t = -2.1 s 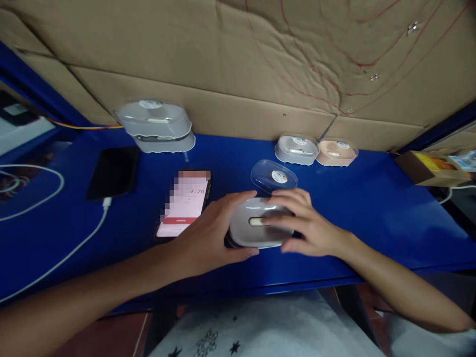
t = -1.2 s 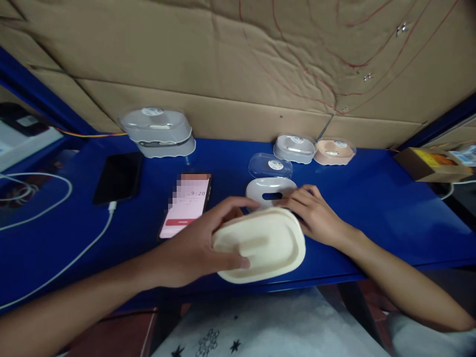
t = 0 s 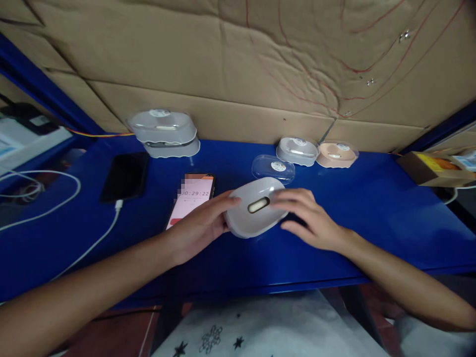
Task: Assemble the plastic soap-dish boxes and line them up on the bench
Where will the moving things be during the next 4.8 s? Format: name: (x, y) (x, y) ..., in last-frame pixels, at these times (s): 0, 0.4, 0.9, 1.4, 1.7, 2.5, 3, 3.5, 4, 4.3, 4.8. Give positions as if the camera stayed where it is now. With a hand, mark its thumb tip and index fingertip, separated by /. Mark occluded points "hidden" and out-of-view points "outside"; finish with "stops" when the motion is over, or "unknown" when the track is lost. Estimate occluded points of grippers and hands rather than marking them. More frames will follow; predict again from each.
gray slotted soap-dish tray: (257, 207) (255, 214) (254, 217) (256, 228) (256, 229) (255, 226) (265, 212) (343, 192) (355, 168) (360, 157) (357, 156)
clear lid with sticker: (273, 169) (275, 181) (262, 194) (261, 221) (260, 219) (257, 220) (266, 205) (345, 186) (356, 162) (361, 152) (358, 150)
peach slotted soap-dish tray: (338, 157) (338, 157) (338, 157) (338, 157) (338, 157) (338, 157) (338, 157) (338, 157) (338, 157) (338, 157) (310, 149)
clear lid with sticker: (338, 151) (338, 151) (338, 151) (338, 151) (338, 151) (338, 151) (338, 151) (338, 151) (338, 151) (338, 151) (310, 144)
left hand: (246, 198)/(254, 195) (241, 192)/(252, 197) (236, 190)/(249, 198) (240, 193)/(254, 198) (241, 194)/(256, 198) (239, 198)/(252, 197) (252, 210)/(246, 192) (246, 220)/(251, 198) (252, 231)/(256, 194) (251, 229)/(254, 193) (255, 268)/(272, 240)
right hand: (283, 218)/(271, 203) (278, 198)/(278, 174) (289, 207)/(274, 186) (283, 246)/(270, 217) (278, 252)/(268, 205) (273, 255)/(264, 211) (276, 236)/(267, 197) (351, 205)/(349, 178) unknown

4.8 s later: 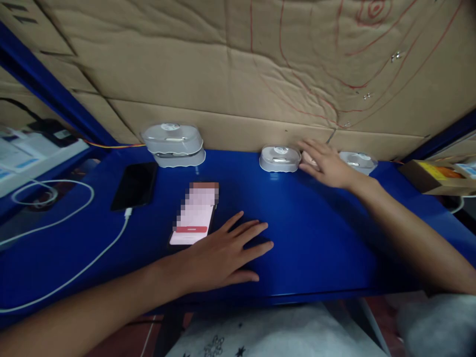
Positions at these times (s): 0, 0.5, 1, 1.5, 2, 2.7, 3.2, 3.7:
gray slotted soap-dish tray: (280, 162) (270, 219) (271, 228) (264, 231) (275, 202) (271, 198) (254, 219) (260, 230)
clear lid with sticker: (280, 155) (270, 212) (284, 186) (285, 170) (285, 170) (285, 170) (285, 170) (282, 189)
cream soap-dish base: hidden hidden (270, 226) (266, 228) (269, 239) (253, 227) (255, 219) (261, 228)
peach slotted soap-dish tray: (311, 160) (320, 164) stops
clear lid with sticker: (312, 155) (321, 158) stops
left hand: (259, 278)/(276, 249) (260, 263)/(278, 236) (255, 250)/(263, 217) (261, 253)/(262, 209) (258, 260)/(261, 216) (247, 207)/(251, 208) (247, 204)/(253, 206) (248, 206)/(255, 213)
right hand: (302, 166)/(298, 144) (274, 239)/(259, 207) (284, 202)/(279, 180) (278, 255)/(270, 230) (278, 223)/(277, 207) (279, 219)/(273, 203) (273, 242)/(257, 216) (278, 204)/(281, 177)

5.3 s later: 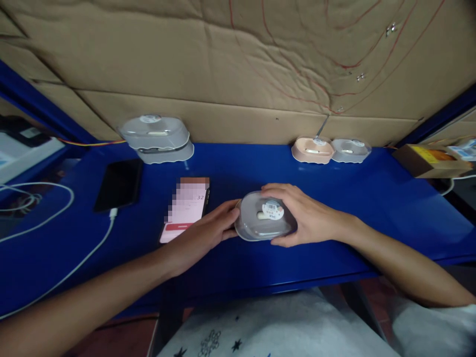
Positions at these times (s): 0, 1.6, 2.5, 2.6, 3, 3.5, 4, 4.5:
gray slotted soap-dish tray: (263, 219) (342, 155) stops
clear lid with sticker: (266, 212) (343, 150) stops
peach slotted soap-dish tray: (312, 152) (312, 152) (258, 225) (258, 226) (258, 223) (258, 216) (267, 199) (265, 188)
clear lid with sticker: (313, 146) (313, 146) (265, 209) (269, 197) (269, 178) (274, 177) stops
cream soap-dish base: hidden hidden hidden (258, 224) (258, 222) (263, 237) (267, 229) (271, 232)
left hand: (241, 206)/(252, 203) (249, 229)/(257, 226) (254, 251)/(251, 199) (252, 249)/(249, 197) (254, 245)/(250, 198) (252, 243)/(248, 196) (250, 241)/(243, 190) (248, 249)/(253, 230)
right hand: (273, 246)/(258, 196) (340, 160)/(342, 138) (275, 237)/(260, 208) (277, 216)/(268, 192) (277, 215)/(264, 198) (273, 233)/(267, 219) (287, 196)/(288, 206) (273, 207)/(276, 197)

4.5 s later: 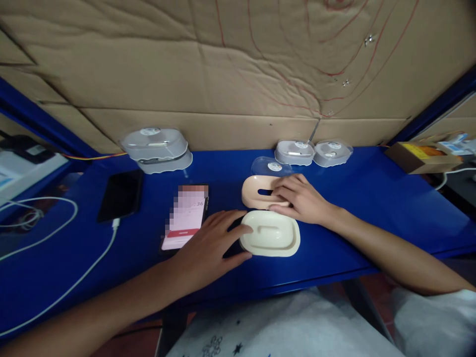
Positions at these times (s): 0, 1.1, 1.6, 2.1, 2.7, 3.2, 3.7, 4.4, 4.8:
peach slotted soap-dish tray: (263, 191) (245, 210) (248, 216) (248, 215) (246, 217) (246, 215) (250, 212) (253, 172) (258, 165)
clear lid with sticker: (271, 167) (271, 167) (268, 169) (276, 174) (247, 209) (248, 210) (251, 206) (254, 165) (259, 159)
cream soap-dish base: (270, 234) (247, 210) (249, 214) (249, 213) hidden hidden hidden hidden hidden
left hand: (248, 252)/(253, 233) (234, 206)/(228, 188) (231, 203)/(238, 197) (229, 201)/(235, 194) (226, 196)/(235, 191) (225, 196)/(235, 189) (230, 203)/(235, 189) (235, 214)/(241, 202) (236, 216)/(243, 208)
right hand: (270, 210)/(273, 200) (262, 239)/(247, 216) (270, 197)/(271, 166) (273, 189)/(278, 172) (270, 235)/(253, 203) (269, 238)/(253, 206) (269, 230)/(255, 201) (265, 204)/(258, 182) (268, 199)/(261, 175)

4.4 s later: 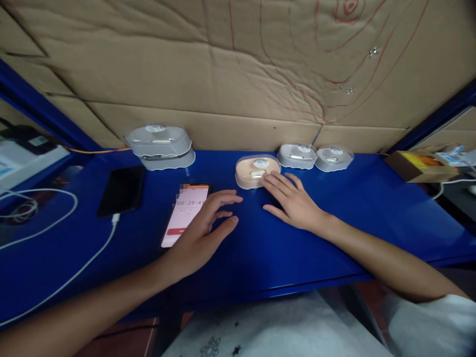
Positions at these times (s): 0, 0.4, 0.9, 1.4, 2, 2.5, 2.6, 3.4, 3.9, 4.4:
gray slotted soap-dish tray: (297, 159) (297, 159) (297, 159) (297, 159) (297, 159) (252, 214) (256, 224) (257, 224) (260, 227) (269, 203)
clear lid with sticker: (297, 152) (297, 152) (297, 152) (297, 152) (297, 152) (253, 207) (257, 218) (260, 213) (263, 186) (264, 183)
cream soap-dish base: hidden hidden hidden hidden hidden hidden hidden hidden (261, 225) (260, 236)
peach slotted soap-dish tray: (257, 174) (261, 167) (287, 184) (363, 171) (319, 157) (327, 159) stops
clear lid with sticker: (258, 167) (263, 161) (289, 178) (364, 165) (320, 152) (327, 153) stops
left hand: (236, 215)/(242, 203) (238, 217)/(244, 209) (238, 215)/(244, 210) (240, 218)/(247, 216) (242, 221)/(249, 220) (246, 235)/(245, 201) (249, 243)/(249, 203) (247, 241)/(247, 200) (249, 249)/(252, 209) (250, 252)/(244, 197)
right hand: (266, 206)/(259, 183) (268, 201)/(263, 177) (297, 196)/(294, 181) (371, 175)/(371, 167) (312, 159)/(308, 144) (264, 227)/(256, 212) (270, 242)/(261, 226) (280, 233)/(264, 201) (278, 209)/(267, 194) (284, 206)/(279, 212)

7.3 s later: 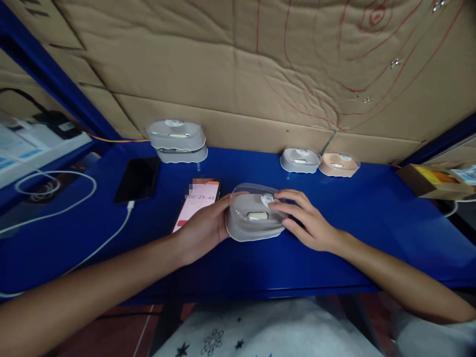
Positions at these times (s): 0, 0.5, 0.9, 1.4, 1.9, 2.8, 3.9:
gray slotted soap-dish tray: (256, 220) (257, 220) (254, 218) (252, 219) (266, 221) (373, 182) (353, 167)
clear lid with sticker: (257, 203) (259, 213) (257, 213) (255, 214) (267, 215) (374, 177) (354, 161)
gray slotted soap-dish tray: (300, 163) (300, 163) (300, 163) (300, 163) (300, 163) (300, 163) (268, 191)
clear lid with sticker: (300, 156) (300, 156) (300, 156) (300, 156) (300, 156) (300, 156) (269, 183)
left hand: (238, 195)/(250, 195) (241, 192)/(254, 196) (239, 192)/(250, 193) (238, 193)/(250, 193) (249, 204)/(255, 198) (253, 211)/(257, 214) (251, 225)/(252, 195)
right hand: (282, 225)/(268, 209) (278, 239)/(271, 216) (277, 238)/(265, 213) (272, 240)/(261, 214) (285, 237)/(270, 215) (384, 178)/(382, 174) (271, 208)/(265, 188)

